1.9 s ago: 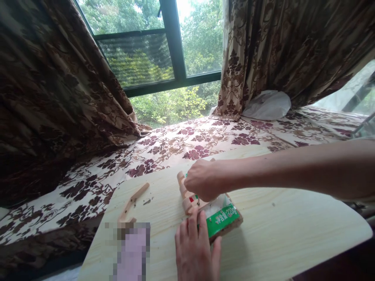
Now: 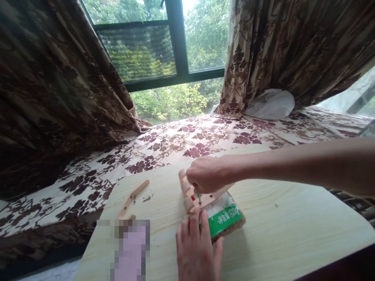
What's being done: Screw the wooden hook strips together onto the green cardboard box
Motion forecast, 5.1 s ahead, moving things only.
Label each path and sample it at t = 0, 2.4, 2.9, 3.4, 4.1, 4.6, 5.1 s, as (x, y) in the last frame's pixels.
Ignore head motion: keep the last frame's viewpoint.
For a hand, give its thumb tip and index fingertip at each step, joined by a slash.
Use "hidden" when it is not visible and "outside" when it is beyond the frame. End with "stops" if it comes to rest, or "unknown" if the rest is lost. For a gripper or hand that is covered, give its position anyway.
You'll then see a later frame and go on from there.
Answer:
left hand: (211, 232)/(206, 212) (227, 242)/(209, 215) (224, 242)/(207, 214) (212, 237)/(207, 213) stops

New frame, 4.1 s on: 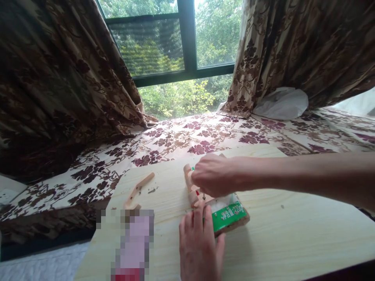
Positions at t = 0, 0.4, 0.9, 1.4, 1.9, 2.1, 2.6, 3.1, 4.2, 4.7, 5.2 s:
right hand: (203, 186)/(204, 187) (202, 190)/(205, 197) (205, 184)/(208, 187) (205, 185)/(208, 187) (204, 189)/(206, 195) (203, 183)/(206, 184) (202, 190)/(206, 197) (204, 186)/(204, 186) (198, 184)/(201, 185) (200, 193)/(204, 194) (194, 181)/(196, 182)

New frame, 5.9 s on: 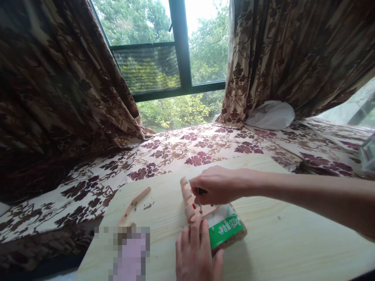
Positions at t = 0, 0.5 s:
right hand: (198, 198)/(200, 196) (199, 188)/(206, 191)

